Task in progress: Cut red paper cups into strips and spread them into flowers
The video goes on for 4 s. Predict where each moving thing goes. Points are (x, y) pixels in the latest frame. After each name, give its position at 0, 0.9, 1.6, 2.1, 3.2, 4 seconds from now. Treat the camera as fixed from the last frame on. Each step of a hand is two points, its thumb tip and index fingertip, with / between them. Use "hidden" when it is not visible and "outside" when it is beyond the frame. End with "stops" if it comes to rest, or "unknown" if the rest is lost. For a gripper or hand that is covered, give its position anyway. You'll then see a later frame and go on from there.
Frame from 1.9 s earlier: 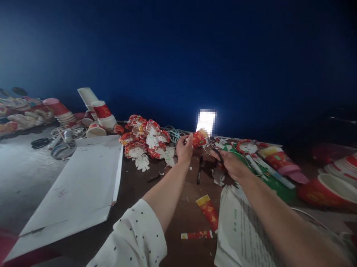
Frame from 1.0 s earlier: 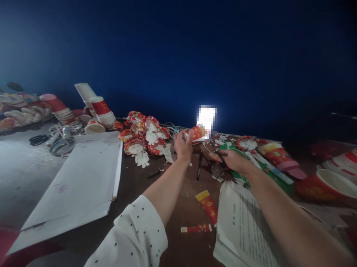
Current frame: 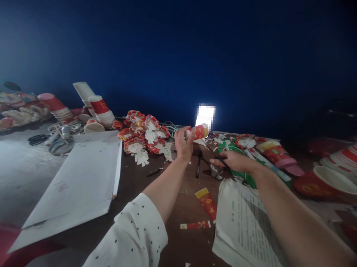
black-handled scissors: (217, 156) (215, 150) (216, 148) (215, 148) (217, 148) (215, 151)
right hand: (210, 164)/(216, 166) (206, 152)/(210, 157) (210, 149)/(216, 158) (209, 149)/(217, 160) (210, 149)/(216, 157) (208, 151)/(216, 161)

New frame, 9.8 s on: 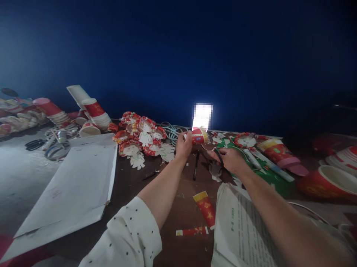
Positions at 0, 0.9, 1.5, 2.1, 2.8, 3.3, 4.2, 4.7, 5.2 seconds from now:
left hand: (190, 131)/(189, 133) (193, 131)/(189, 132) (195, 130)/(192, 134) (194, 132)/(192, 134) (194, 132)/(191, 133) (194, 132)/(191, 134) (196, 135)/(195, 134) (196, 134)/(192, 132) (199, 136)/(198, 139)

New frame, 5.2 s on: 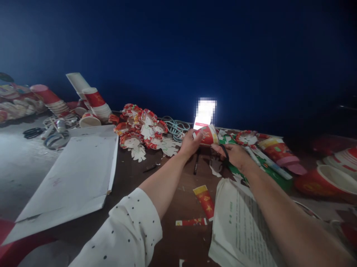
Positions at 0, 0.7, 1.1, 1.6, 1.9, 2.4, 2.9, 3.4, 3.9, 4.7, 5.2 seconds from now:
red paper cup: (207, 136) (204, 134) (206, 135) (205, 132) (204, 130) (210, 136) (211, 132) (214, 133) (215, 135) (217, 130) (219, 128)
black-handled scissors: (221, 147) (220, 146) (222, 145) (230, 139) (223, 138) (227, 138) (243, 134) (237, 134) (241, 134) (238, 139) (239, 139)
left hand: (201, 131)/(200, 134) (197, 129)/(195, 130) (200, 131)/(197, 129) (198, 129)/(196, 129) (195, 124)/(197, 129) (203, 126)/(206, 132) (208, 138)/(203, 124) (203, 140)/(205, 123) (204, 139)/(202, 121) (207, 137)/(207, 136) (209, 136)/(210, 137)
right hand: (213, 147)/(219, 155) (213, 147)/(220, 157) (213, 145)/(222, 156) (219, 137)/(223, 147) (215, 143)/(217, 147) (215, 141)/(219, 139) (229, 134)/(233, 132) (223, 136)/(225, 134) (225, 136)/(230, 140) stops

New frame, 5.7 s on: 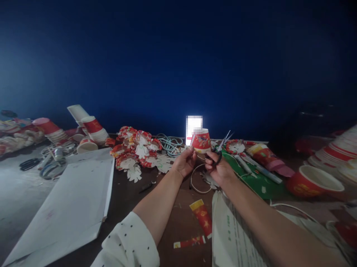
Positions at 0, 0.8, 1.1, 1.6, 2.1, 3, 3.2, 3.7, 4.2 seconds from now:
red paper cup: (201, 141) (200, 141) (188, 136) (185, 134) (194, 139) (195, 140) (198, 140) stops
black-handled scissors: (220, 150) (218, 151) (202, 155) (193, 162) (198, 158) (201, 156) stops
left hand: (192, 148)/(193, 148) (191, 148)/(192, 147) (186, 144)/(184, 144) (184, 141)/(185, 146) (193, 145)/(192, 150) (196, 146)/(198, 150) (198, 148)/(199, 151) stops
right hand: (207, 152)/(209, 152) (204, 151)/(207, 153) (192, 161)/(196, 165) (186, 169)/(193, 176) (191, 164)/(196, 171) unknown

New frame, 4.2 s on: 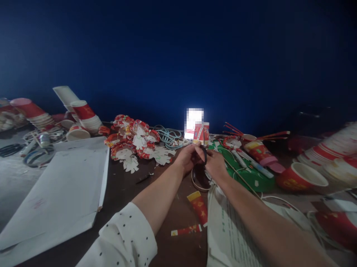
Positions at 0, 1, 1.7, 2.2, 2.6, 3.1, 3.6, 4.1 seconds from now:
red paper cup: (201, 133) (197, 135) (197, 134) (196, 135) (196, 135) (197, 135) (189, 131) (188, 131)
left hand: (200, 141)/(199, 146) (192, 138)/(194, 140) (192, 139)/(193, 143) (192, 140)/(192, 143) (192, 140)/(192, 141) (193, 141)/(193, 141) (187, 138)/(186, 139) (189, 139)/(188, 139)
right hand: (197, 147)/(201, 159) (197, 149)/(197, 160) (195, 151)/(197, 161) (196, 150)/(197, 160) (196, 150)/(198, 160) (197, 150)/(200, 160) (192, 155)/(196, 165) (199, 150)/(201, 154)

